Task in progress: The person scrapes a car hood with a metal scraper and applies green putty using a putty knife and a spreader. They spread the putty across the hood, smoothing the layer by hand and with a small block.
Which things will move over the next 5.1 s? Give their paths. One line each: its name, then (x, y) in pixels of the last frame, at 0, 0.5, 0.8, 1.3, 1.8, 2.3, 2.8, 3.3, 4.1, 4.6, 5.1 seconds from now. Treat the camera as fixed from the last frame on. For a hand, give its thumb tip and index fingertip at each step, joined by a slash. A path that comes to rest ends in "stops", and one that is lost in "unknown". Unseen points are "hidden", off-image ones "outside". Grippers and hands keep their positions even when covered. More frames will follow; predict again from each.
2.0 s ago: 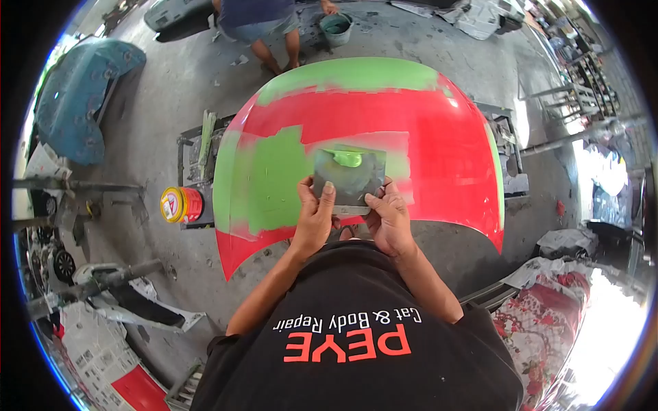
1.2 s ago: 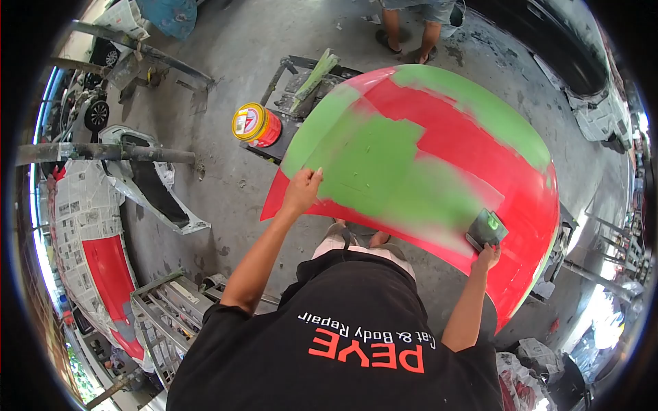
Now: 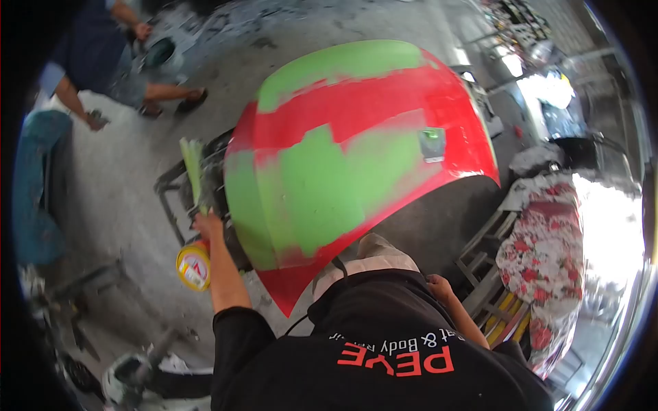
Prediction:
long metal spreader with green edge: (195, 177) (189, 185) (204, 173) (421, 179) (447, 191) (500, 169) (511, 171) (529, 155) (505, 172) (509, 174) (541, 138)
left hand: (212, 208)/(200, 215) (201, 215)/(200, 219) (214, 210)/(216, 209) (383, 225)/(383, 231) (433, 149)/(424, 137) (487, 141)/(478, 155) (516, 161)/(501, 156) (527, 180)/(510, 154) (513, 139)/(508, 122) (521, 149)/(520, 148) (488, 195)/(484, 200)
right hand: (425, 285)/(428, 278) (426, 275)/(428, 272) (421, 231)/(418, 230) (408, 209)/(417, 202) (422, 223)/(421, 203) (474, 202)/(473, 187) (478, 202)/(482, 193) (505, 184)/(503, 175) (487, 189)/(486, 169) (485, 189)/(485, 170) (543, 154)/(543, 139)

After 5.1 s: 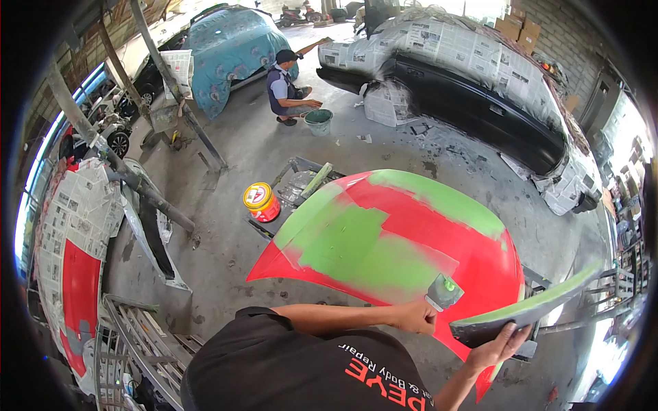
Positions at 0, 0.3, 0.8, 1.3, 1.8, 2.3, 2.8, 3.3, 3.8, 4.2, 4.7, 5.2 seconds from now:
long metal spreader with green edge: (522, 310) (520, 313) (497, 319) (473, 303) (537, 324) (452, 290) (497, 294) (437, 263) (365, 239) (378, 215) (381, 214) (375, 219)
left hand: (430, 329)/(424, 330) (441, 340)/(437, 333) (464, 335)/(466, 339) (495, 249)/(506, 254) (435, 345)/(431, 346) (442, 293)/(457, 294) (431, 324)/(452, 303) (372, 292)/(371, 291) (346, 229)/(349, 225) (357, 204)/(361, 203) (359, 202)/(363, 201) (353, 207)/(358, 204)
right hand: (514, 327)/(528, 317) (505, 332)/(523, 321) (490, 334)/(509, 320) (453, 333)/(475, 314) (521, 337)/(543, 330) (443, 326)/(460, 309) (479, 314)/(504, 304) (435, 288)/(439, 281) (387, 254)/(382, 246) (398, 230)/(389, 219) (398, 225)/(390, 216) (390, 231)/(384, 222)

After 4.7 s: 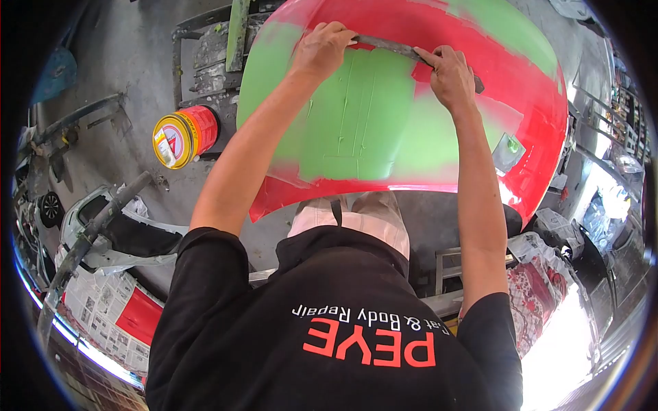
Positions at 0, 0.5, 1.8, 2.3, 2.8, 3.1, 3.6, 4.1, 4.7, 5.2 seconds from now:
long metal spreader with green edge: (399, 50) (392, 63) (361, 127) (355, 153) (350, 173) (349, 181) (350, 191) (352, 199) (394, 70) (399, 48)
left hand: (347, 39)/(353, 33) (339, 51)/(346, 43) (311, 121)/(317, 111) (307, 149)/(311, 140) (304, 173)/(309, 163) (306, 182)/(310, 172) (310, 197)/(311, 189) (309, 202)/(313, 195) (339, 55)/(346, 47) (345, 37)/(350, 32)
right hand: (438, 67)/(417, 50) (429, 82)/(410, 63) (398, 139)/(379, 122) (390, 164)/(371, 147) (385, 182)/(366, 167) (386, 190)/(363, 173) (384, 198)/(363, 185) (387, 206)/(370, 196) (435, 89)/(417, 71) (442, 61)/(423, 45)

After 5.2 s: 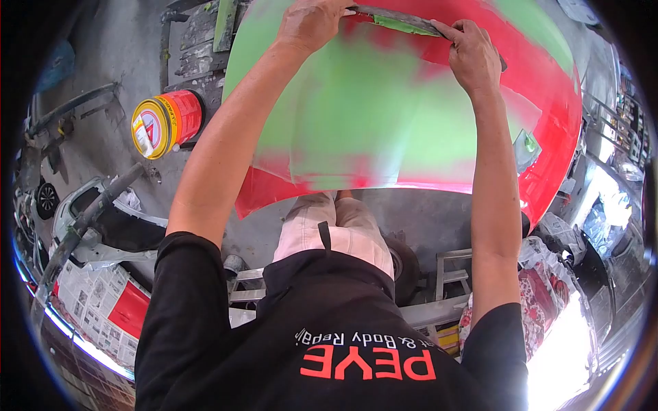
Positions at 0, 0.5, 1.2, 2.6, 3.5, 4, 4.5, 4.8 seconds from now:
long metal spreader with green edge: (409, 23) (408, 21) (398, 53) (412, 12) (398, 48) (386, 72) (377, 94) (371, 106)
left hand: (346, 8)/(352, 2) (345, 6)/(349, 4) (328, 42)/(337, 33) outside (330, 35)/(343, 26) (321, 60)/(329, 52) (310, 85)/(320, 75) (306, 99)/(316, 88)
right hand: (458, 41)/(436, 23) (462, 48)/(436, 24) (442, 75)/(423, 54) (469, 35)/(446, 18) (446, 75)/(429, 52) (433, 97)/(416, 73) (424, 122)/(405, 92) (416, 128)/(399, 105)

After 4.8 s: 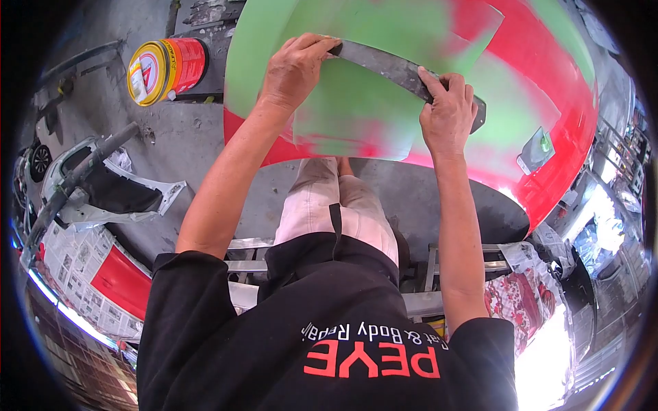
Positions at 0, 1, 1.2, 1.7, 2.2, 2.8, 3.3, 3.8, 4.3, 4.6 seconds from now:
long metal spreader with green edge: (393, 69) (369, 116) (366, 123) (359, 139) (355, 153) (345, 179) (390, 212) (448, 208) (480, 146) (509, 127)
left hand: (323, 52)/(335, 42) (303, 106)/(313, 95) (300, 116)/(310, 104) (298, 135)/(305, 124) (297, 152)/(302, 139) (296, 173)/(300, 165) (339, 202)/(345, 194) (373, 193)/(378, 189) (378, 173)/(387, 168) (438, 192)/(441, 172)
right hand: (437, 101)/(422, 73) (409, 140)/(395, 113) (407, 147)/(391, 120) (399, 157)/(384, 135) (393, 168)/(378, 148) (386, 187)/(372, 173) (435, 214)/(422, 207) (539, 201)/(540, 177) (519, 158)/(536, 170) (519, 150)/(536, 167)

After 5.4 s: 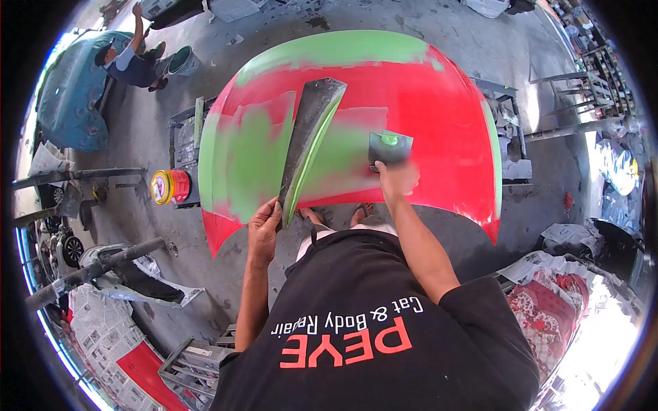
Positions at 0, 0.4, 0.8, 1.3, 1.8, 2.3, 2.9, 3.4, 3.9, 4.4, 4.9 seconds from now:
small square putty knife with green putty: (391, 150) (390, 149) (382, 123) (369, 115) (344, 161) (328, 213) (337, 213) (423, 126) (435, 131) (357, 221) (433, 209)
long metal spreader with green edge: (311, 142) (307, 146) (304, 153) (312, 170) (318, 159) (327, 132) (347, 96) (365, 154) (356, 158) (373, 126) (424, 145)
left hand: (277, 206)/(283, 195) (276, 208)/(283, 197) (271, 212)/(279, 203) (272, 226)/(280, 215) (285, 209)/(294, 200) (296, 186)/(302, 178) (310, 173)/(317, 159) (305, 223)/(313, 215) (300, 219)/(310, 213) (329, 173)/(336, 169) (387, 172)/(387, 171)
right hand: (380, 166)/(410, 166) (385, 166)/(406, 164) (404, 115)/(403, 104) (376, 92)/(365, 83) (352, 135)/(350, 122) (338, 186)/(336, 172) (335, 199)/(326, 200) (416, 119)/(406, 120) (452, 113)/(451, 105) (372, 196)/(369, 188) (447, 199)/(448, 191)

